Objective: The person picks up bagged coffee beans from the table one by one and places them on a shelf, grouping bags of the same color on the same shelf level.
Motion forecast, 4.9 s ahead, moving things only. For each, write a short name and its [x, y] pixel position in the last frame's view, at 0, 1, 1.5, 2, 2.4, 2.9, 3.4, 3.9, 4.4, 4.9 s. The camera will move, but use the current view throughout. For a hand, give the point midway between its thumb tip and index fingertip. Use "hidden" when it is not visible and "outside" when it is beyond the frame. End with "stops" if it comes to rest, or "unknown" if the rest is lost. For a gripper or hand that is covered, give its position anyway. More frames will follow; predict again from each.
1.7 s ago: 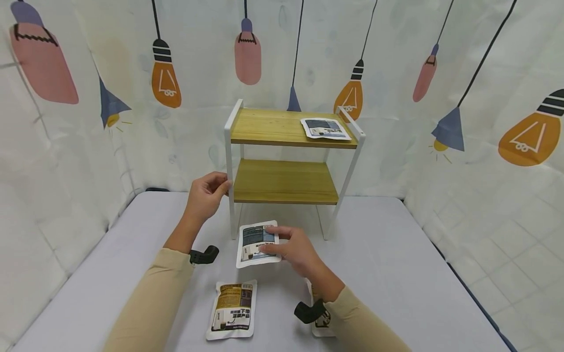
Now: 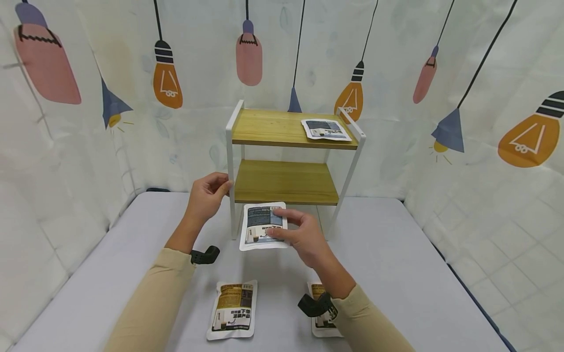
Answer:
white and blue coffee bean bag: [264, 226] [264, 212] [264, 204] [264, 195] [263, 187] [264, 175] [263, 167] [262, 158] [261, 151] [262, 146]
right hand: [261, 222] [262, 209] [263, 200] [263, 191] [263, 183] [264, 171] [263, 161] [262, 152] stops

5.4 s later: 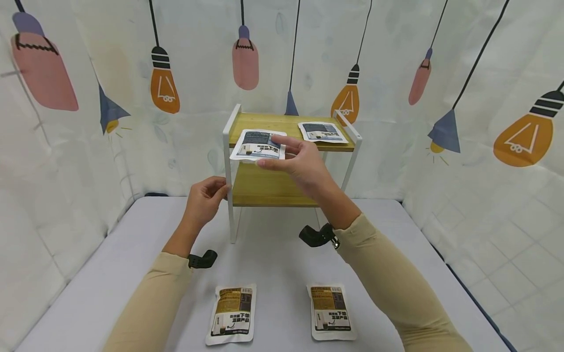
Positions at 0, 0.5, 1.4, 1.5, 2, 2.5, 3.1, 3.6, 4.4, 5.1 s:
white and blue coffee bean bag: [258, 146] [260, 141] [260, 135] [260, 135] [261, 133] stops
right hand: [254, 148] [256, 144] [255, 141] [255, 141] [257, 140] [258, 140] [261, 137] [261, 137] [263, 151] [274, 177]

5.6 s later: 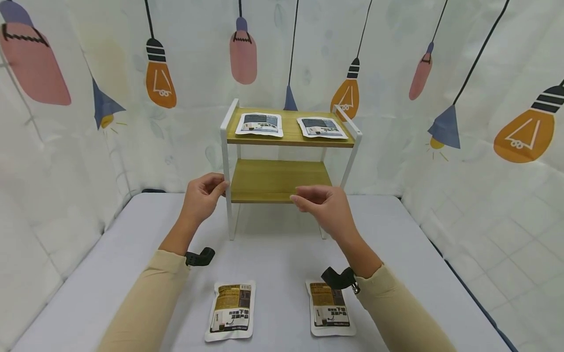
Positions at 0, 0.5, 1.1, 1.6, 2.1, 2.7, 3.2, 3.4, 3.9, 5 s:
right hand: [285, 196] [297, 217] [311, 246] [318, 269] [321, 286] [324, 299] [321, 300] stops

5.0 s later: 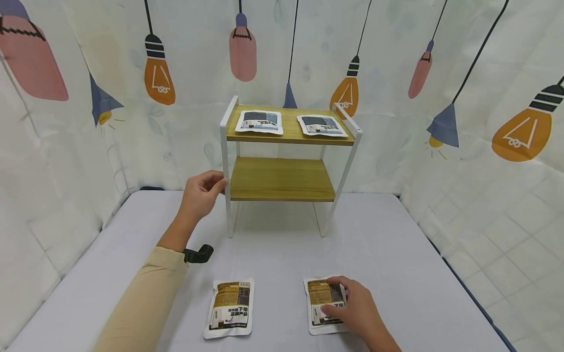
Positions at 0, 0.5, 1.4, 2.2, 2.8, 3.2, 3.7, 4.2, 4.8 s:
white and brown coffee bean bag: [327, 305] [326, 304] [325, 302] [320, 291] [316, 280] [314, 271] [313, 262] [311, 254] [311, 241]
right hand: [317, 300] [315, 301] [315, 299] [311, 288] [308, 276] [307, 267] [307, 258] [306, 250] [307, 237]

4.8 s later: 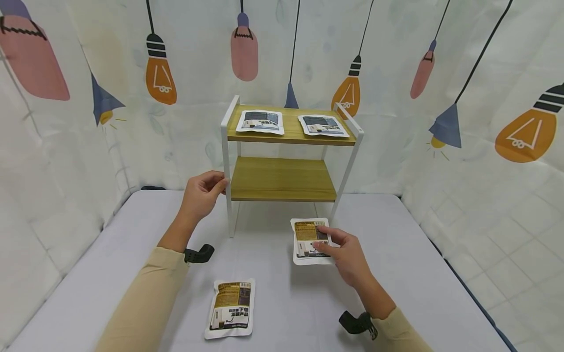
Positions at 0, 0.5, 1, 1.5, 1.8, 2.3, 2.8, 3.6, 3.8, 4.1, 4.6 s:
white and brown coffee bean bag: [312, 242] [313, 232] [315, 225] [315, 216] [315, 214] [314, 210] [313, 208] [314, 204] [313, 203] [313, 201] [314, 198]
right hand: [308, 238] [309, 229] [312, 222] [311, 215] [310, 212] [309, 208] [308, 211] [310, 211] [310, 209] stops

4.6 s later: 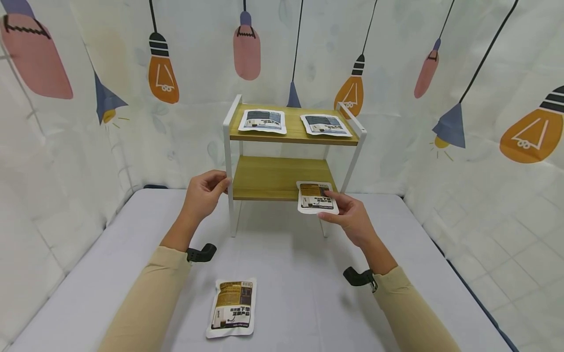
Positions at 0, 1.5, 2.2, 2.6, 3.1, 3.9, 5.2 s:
white and brown coffee bean bag: [316, 198] [313, 187] [313, 184] stops
right hand: [314, 205] [314, 198] [311, 196] [310, 194] [309, 193] [303, 207] [262, 273]

